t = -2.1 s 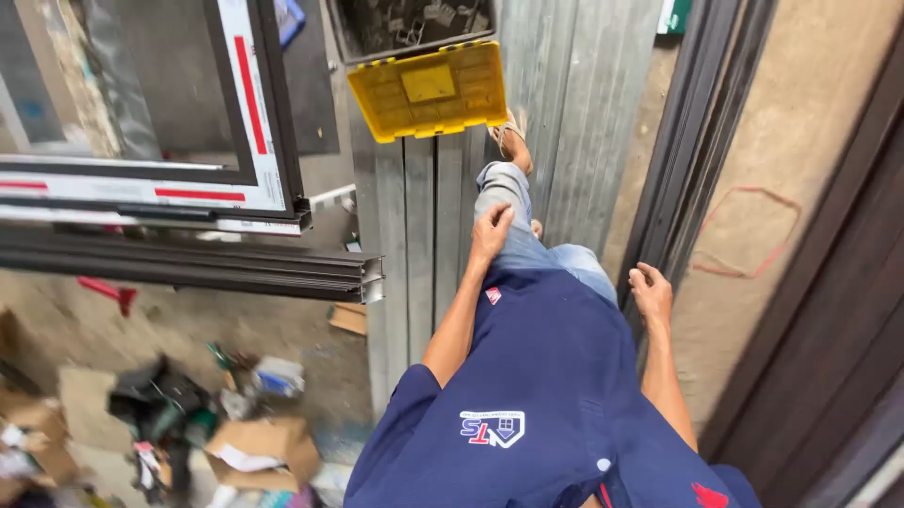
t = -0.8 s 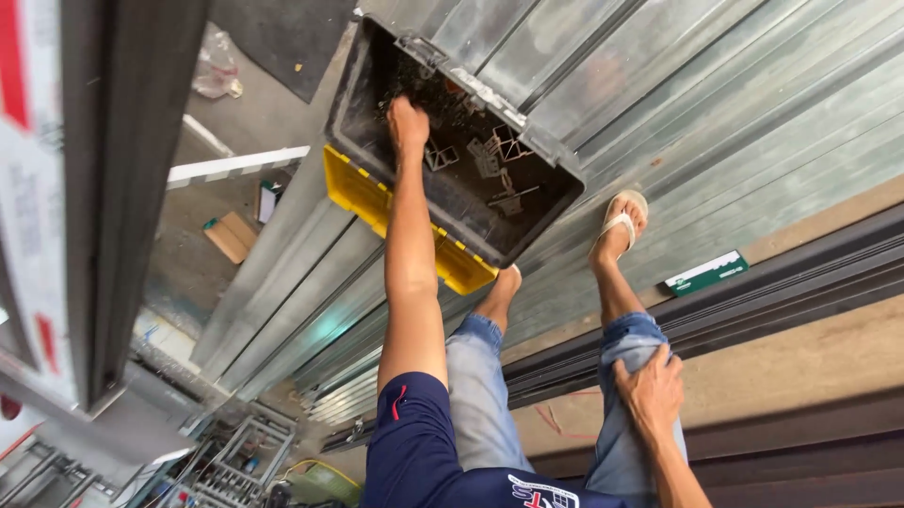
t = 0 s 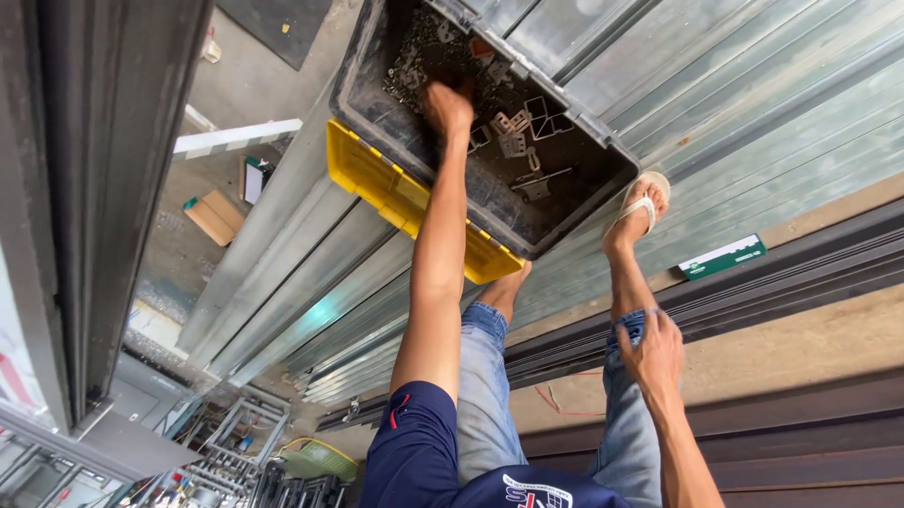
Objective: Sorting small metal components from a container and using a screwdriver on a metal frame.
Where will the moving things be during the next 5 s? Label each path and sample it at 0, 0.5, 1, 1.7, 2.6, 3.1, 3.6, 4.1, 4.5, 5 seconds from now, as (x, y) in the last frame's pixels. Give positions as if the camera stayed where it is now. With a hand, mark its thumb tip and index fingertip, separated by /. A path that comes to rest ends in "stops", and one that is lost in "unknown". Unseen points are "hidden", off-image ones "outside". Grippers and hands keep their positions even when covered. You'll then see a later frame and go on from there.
bunch of small metal plates: hidden (529, 195) hidden hidden (566, 177) (539, 186) (533, 181) (547, 179) (558, 176) (543, 191)
left hand: (441, 91)/(454, 91) (439, 109)/(439, 95) (513, 145)/(506, 143) (441, 112)/(430, 96) (461, 121)/(456, 113) (458, 141)/(457, 136) (493, 161)/(494, 154) (390, 90)/(384, 86) (433, 105)/(424, 96) (424, 47)/(432, 46)
right hand: (621, 328)/(648, 308) (525, 157)/(508, 184) (553, 228)/(539, 230) (557, 192)/(541, 189) (576, 155)/(559, 152) (544, 164)/(529, 172) (546, 154)/(523, 159) (575, 152)/(530, 153) (580, 155)/(548, 152) (545, 158)/(531, 183)

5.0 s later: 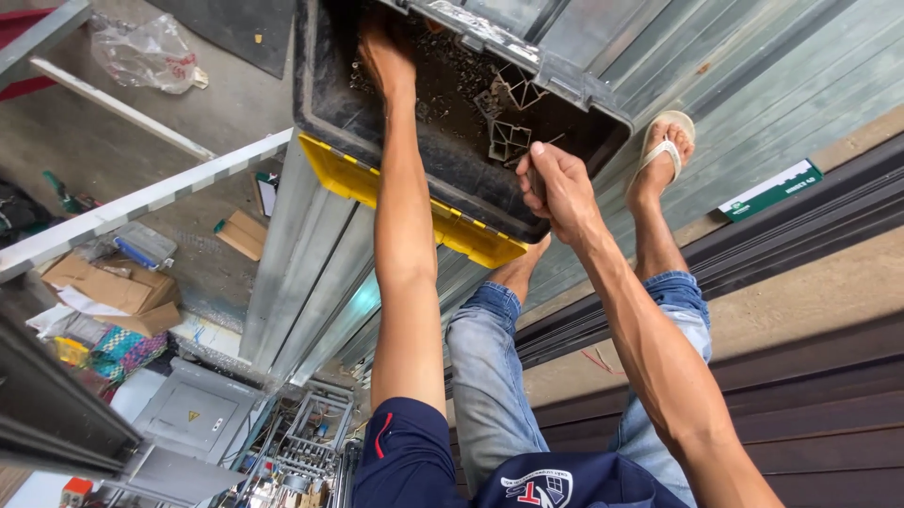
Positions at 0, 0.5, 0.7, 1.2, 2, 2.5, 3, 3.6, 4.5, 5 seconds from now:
bunch of small metal plates: (537, 179) (550, 194) (556, 196) hidden hidden hidden hidden (610, 383) hidden hidden
left hand: (393, 31)/(401, 27) (451, 88)/(404, 60) (451, 101)/(443, 82) (450, 127)/(454, 116) (472, 121)/(470, 112) (500, 129)/(490, 118) (496, 138)/(483, 123) (557, 367)/(562, 344) outside outside
right hand: (534, 142)/(521, 172) (546, 163)/(535, 182) (553, 165)/(543, 182) (534, 166)/(517, 176) (539, 169)/(530, 187) (591, 222)/(578, 235) (611, 258)/(600, 267) (614, 368)/(593, 351) outside outside

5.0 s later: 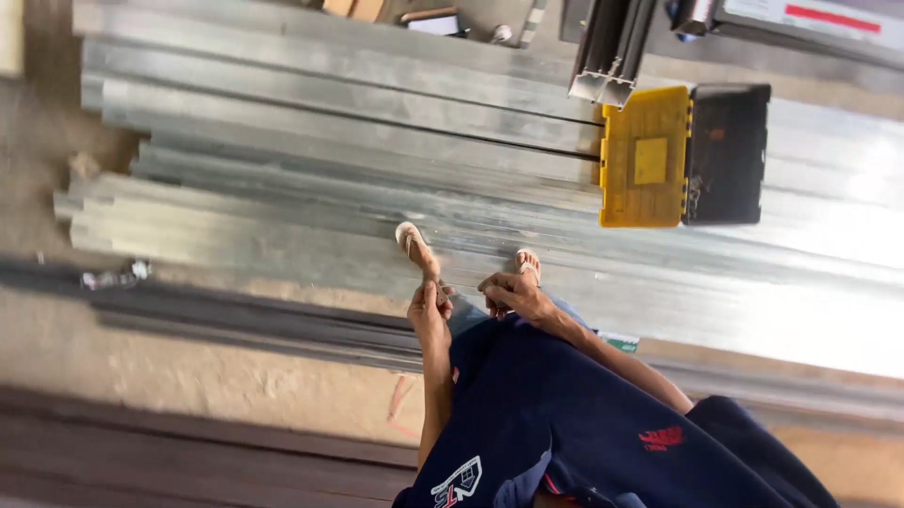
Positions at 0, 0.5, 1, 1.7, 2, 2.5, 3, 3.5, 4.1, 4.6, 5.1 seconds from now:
small metal plate with holes: hidden (457, 186) (570, 170) (586, 132) (575, 125) (582, 95) (585, 84) (584, 85) (598, 45) (599, 25) (599, 25)
small metal plate with holes: hidden hidden hidden hidden hidden hidden hidden hidden hidden (576, 141) (583, 123)
left hand: (431, 282)/(437, 280) (451, 180)/(452, 188) (562, 179)/(566, 177) (575, 130)/(576, 120) (571, 117)/(572, 106) (575, 99)/(575, 97) (581, 89)/(581, 93) (581, 90)/(580, 98) (591, 70)/(597, 52) (584, 63)/(587, 35) (581, 116)/(581, 121)
right hand: (487, 287)/(484, 293) (500, 260)/(496, 253) (582, 199)/(570, 194) (594, 146)/(582, 146) (574, 149)/(570, 152) (582, 113)/(579, 117) (587, 102)/(583, 105) (586, 105)/(582, 110) (590, 105)/(577, 115) (578, 140)/(578, 127) (585, 135)/(581, 138)

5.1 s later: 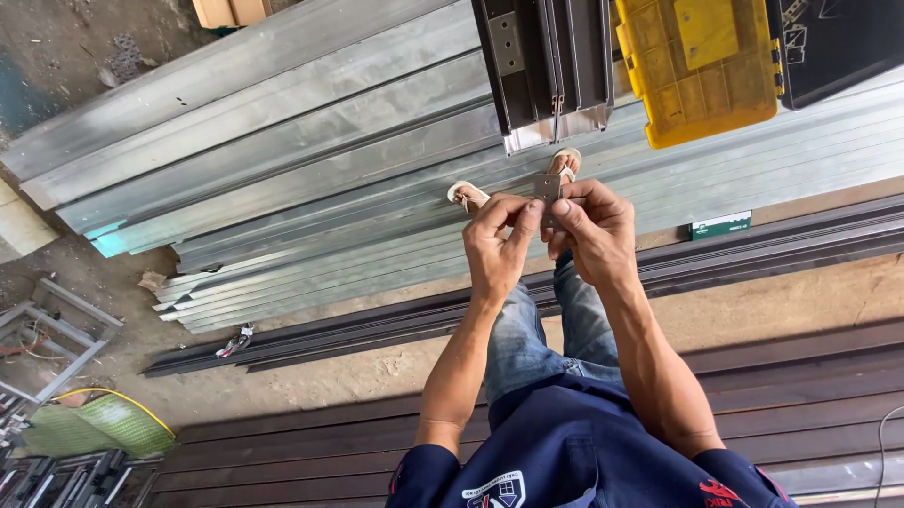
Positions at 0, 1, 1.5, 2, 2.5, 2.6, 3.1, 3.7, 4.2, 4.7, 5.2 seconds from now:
small metal plate with holes: (548, 192) (536, 198) (528, 136) (533, 127) (528, 138) (525, 129) (515, 97) hidden hidden hidden (487, 44)
left hand: (537, 203)/(541, 203) (517, 200)/(514, 186) (443, 187)/(450, 175) (441, 197)/(449, 185) (432, 201)/(437, 190) (431, 202)/(435, 191) (527, 177)/(520, 143) (517, 109)/(510, 78) (502, 101)/(493, 57) (521, 142)/(505, 129) (521, 320)/(533, 305)
right hand: (559, 204)/(556, 199) (550, 207)/(549, 204) (538, 152)/(534, 161) (540, 142)/(538, 156) (536, 150)/(534, 162) (536, 144)/(534, 157) (551, 164)/(541, 183) (651, 274)/(632, 283) (699, 284)/(683, 300) (722, 295)/(714, 271) (538, 379)/(517, 330)

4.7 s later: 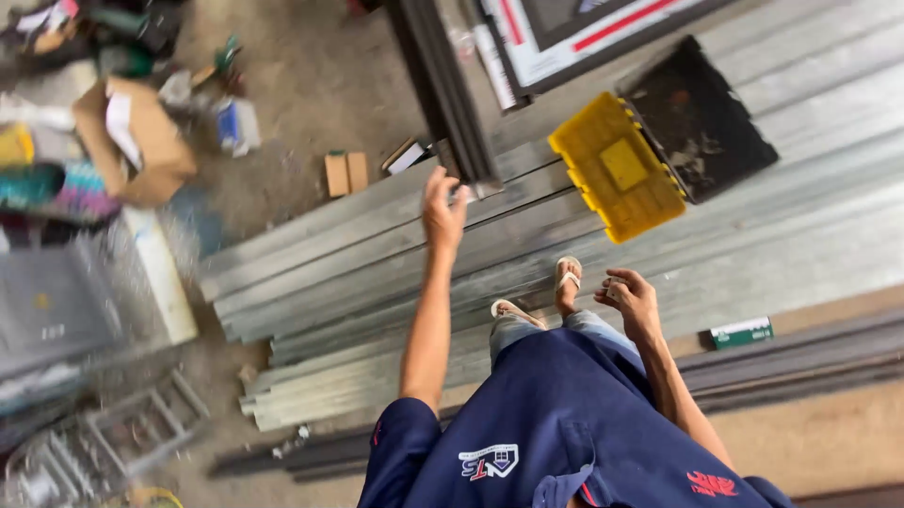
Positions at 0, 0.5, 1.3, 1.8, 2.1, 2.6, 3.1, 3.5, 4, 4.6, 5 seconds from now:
brass-coloured corner connector: hidden hidden hidden hidden hidden hidden hidden hidden (711, 146) (716, 147) (699, 201)
left hand: (465, 188)/(457, 183) (486, 307)/(499, 305) (488, 335)/(501, 348) (467, 251)/(460, 240) (466, 180)/(463, 162) (459, 156)/(448, 141) (517, 304)/(520, 316) (538, 287)/(548, 299) (635, 346)/(644, 361) (661, 360)/(674, 371) (674, 279)/(662, 277)
right hand: (612, 284)/(608, 272) (493, 341)/(480, 307) (496, 374)/(492, 343) (637, 359)/(636, 336) (738, 398)/(740, 384) (637, 443)/(637, 439) (662, 417)/(668, 413) (713, 306)/(715, 299) (711, 163)/(710, 145) (709, 152)/(724, 135) (704, 206)/(692, 201)

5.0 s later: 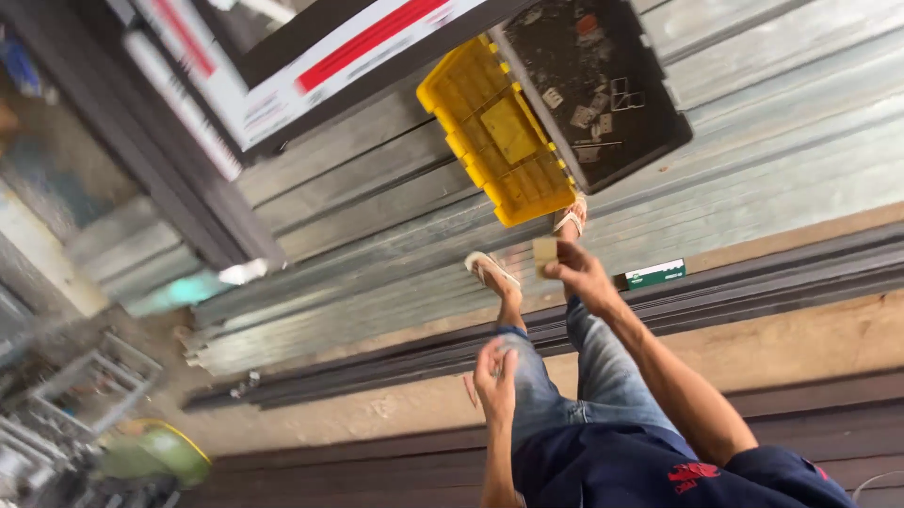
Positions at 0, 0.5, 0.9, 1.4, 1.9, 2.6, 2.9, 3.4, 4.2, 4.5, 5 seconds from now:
brass-coloured corner connector: (545, 254) (300, 345) (220, 301) (220, 295) (215, 286) stops
left hand: (511, 352)/(503, 341) (332, 341)/(305, 340) (255, 302)/(225, 301) (261, 298)/(229, 295) (258, 282)/(225, 284) (331, 328)/(347, 332) (363, 342)/(365, 343) (368, 344)/(375, 354) (375, 332)/(382, 335) (382, 339)/(382, 334) (379, 347)/(381, 335)
right hand: (546, 269)/(542, 247) (306, 368)/(314, 310) (277, 293)/(285, 271) (320, 294)/(325, 276) (344, 291)/(347, 272) (395, 319)/(405, 304) (400, 337)/(409, 326) (403, 338)/(407, 329) (434, 338)/(437, 328) (439, 335)/(442, 326) (425, 336)/(437, 326)

